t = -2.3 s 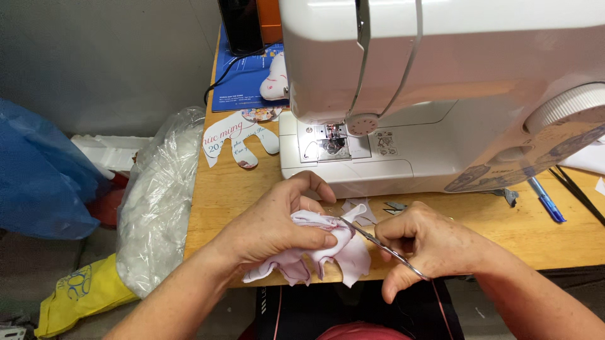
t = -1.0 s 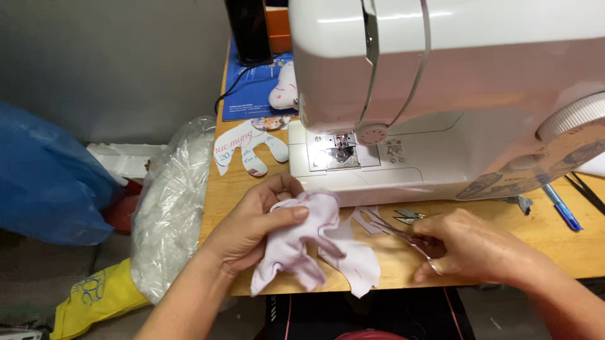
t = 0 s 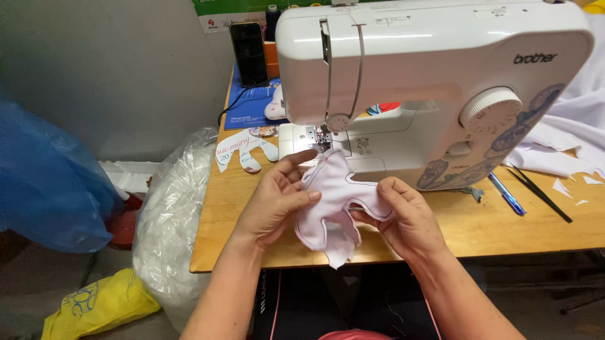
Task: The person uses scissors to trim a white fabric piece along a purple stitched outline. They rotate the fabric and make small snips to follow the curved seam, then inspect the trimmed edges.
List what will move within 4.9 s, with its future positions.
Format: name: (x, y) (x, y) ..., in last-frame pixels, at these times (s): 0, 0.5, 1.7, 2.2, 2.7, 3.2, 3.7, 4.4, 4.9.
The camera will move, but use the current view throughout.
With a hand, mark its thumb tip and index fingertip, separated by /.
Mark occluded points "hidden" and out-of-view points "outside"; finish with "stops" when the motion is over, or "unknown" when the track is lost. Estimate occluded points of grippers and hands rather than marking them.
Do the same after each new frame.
white fabric piece with purple stitching: (336, 194) (346, 202) (343, 173) (370, 182) (370, 185) (393, 197) (391, 205) (402, 214) (396, 219)
left hand: (320, 200)/(316, 158) (333, 191)/(331, 177) (334, 199)/(337, 191) (362, 211)/(351, 203) (367, 222)/(373, 221) (386, 249)/(397, 241) (384, 223)/(376, 214) (383, 219)/(375, 215) (379, 216)/(372, 218)
right hand: (383, 189)/(381, 201) (380, 191)/(372, 173) (387, 193)/(394, 186) (363, 213)/(363, 192) (366, 212)/(380, 173) (410, 211)/(408, 207) (381, 236)/(398, 220) (430, 220)/(380, 212) (381, 237)/(375, 224)

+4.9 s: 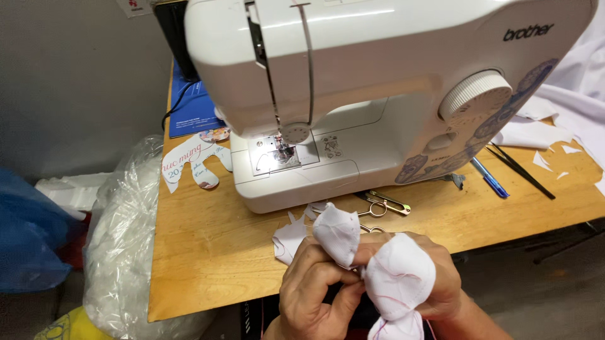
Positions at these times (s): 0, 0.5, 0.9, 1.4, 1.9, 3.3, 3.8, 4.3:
white fabric piece with purple stitching: (383, 269) (383, 244) (374, 225) (379, 234) (384, 245) (401, 244) (395, 249) (392, 239)
left hand: (362, 282)/(353, 281) (364, 275)/(358, 266) (356, 249)/(345, 251) (357, 262)/(343, 250) (351, 262)/(336, 256) (370, 287)/(362, 290) (358, 264)/(352, 265) (358, 259)/(348, 251)
right hand: (366, 283)/(357, 266) (384, 265)/(376, 256) (364, 255)/(367, 218) (370, 251)/(374, 230) (371, 274)/(377, 220) (380, 235)/(382, 209) (400, 246)/(381, 238) (391, 243)/(376, 226)

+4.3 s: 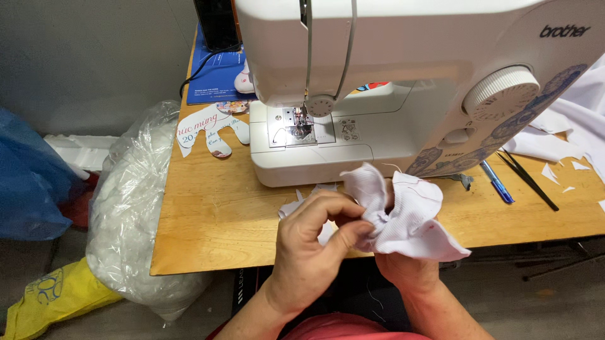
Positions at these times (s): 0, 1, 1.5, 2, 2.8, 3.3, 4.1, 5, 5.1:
white fabric piece with purple stitching: (402, 217) (389, 182) (396, 182) (401, 195) (393, 185) (397, 187) (405, 203) (417, 213) (419, 213)
left hand: (370, 227)/(361, 218) (357, 200)/(351, 203) (367, 209)/(361, 212) (359, 208)/(354, 202) (361, 206)/(355, 205) (363, 206)/(362, 200) (361, 211)/(354, 201) (366, 231)/(373, 220) (369, 229)/(375, 219)
right hand: (398, 224)/(384, 208) (380, 178)/(379, 182) (371, 185)/(379, 188) (401, 185)/(388, 197) (384, 177)/(384, 184) (417, 183)/(388, 169) (359, 188)/(371, 190) (389, 192)/(386, 208) (399, 197)/(386, 206)

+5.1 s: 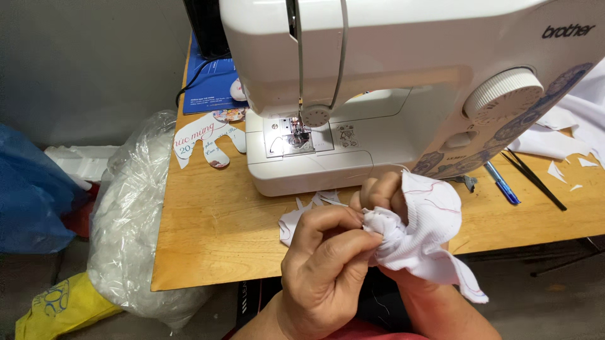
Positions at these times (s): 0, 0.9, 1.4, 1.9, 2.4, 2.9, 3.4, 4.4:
white fabric piece with purple stitching: (423, 231) (432, 232) (391, 224) (385, 222) (389, 215) (392, 209) (368, 225) (366, 226)
left hand: (371, 250)/(377, 239) (378, 254)/(387, 251) (352, 229)/(357, 221) (345, 236)/(353, 229) (349, 229)/(356, 222) (346, 208)/(346, 214) (337, 221)/(344, 223) (342, 223)/(344, 218)
right hand: (400, 214)/(388, 221) (419, 224)/(409, 223) (359, 242)/(378, 190) (364, 239)/(361, 205) (372, 221)/(369, 206) (385, 220)/(361, 215) (347, 230)/(359, 206) (356, 234)/(355, 209)

